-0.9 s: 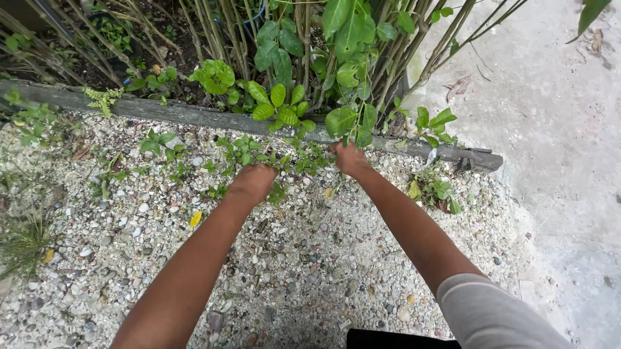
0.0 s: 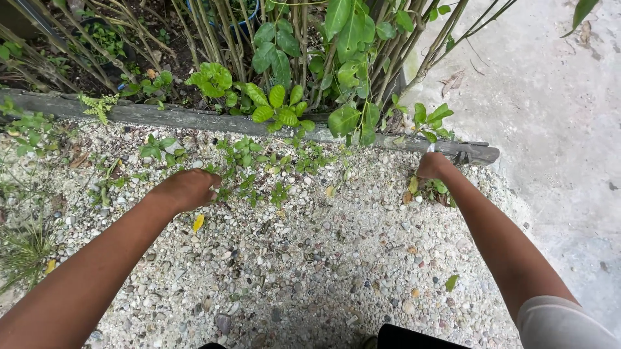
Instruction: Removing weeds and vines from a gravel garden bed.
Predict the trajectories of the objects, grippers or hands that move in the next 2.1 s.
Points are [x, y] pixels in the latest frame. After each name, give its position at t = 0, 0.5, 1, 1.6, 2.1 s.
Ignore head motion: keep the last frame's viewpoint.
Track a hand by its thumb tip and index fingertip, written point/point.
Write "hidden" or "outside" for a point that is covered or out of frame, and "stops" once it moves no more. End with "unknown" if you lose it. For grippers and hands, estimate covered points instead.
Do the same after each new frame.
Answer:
left hand: [214, 197]/[217, 189] [212, 195]/[218, 182] [203, 199]/[202, 191] [188, 205]/[188, 196] [185, 206]/[185, 197]
right hand: [418, 170]/[421, 171] [341, 148]/[342, 140] [347, 155]/[342, 148] [350, 158]/[339, 157] [350, 164]/[339, 160]

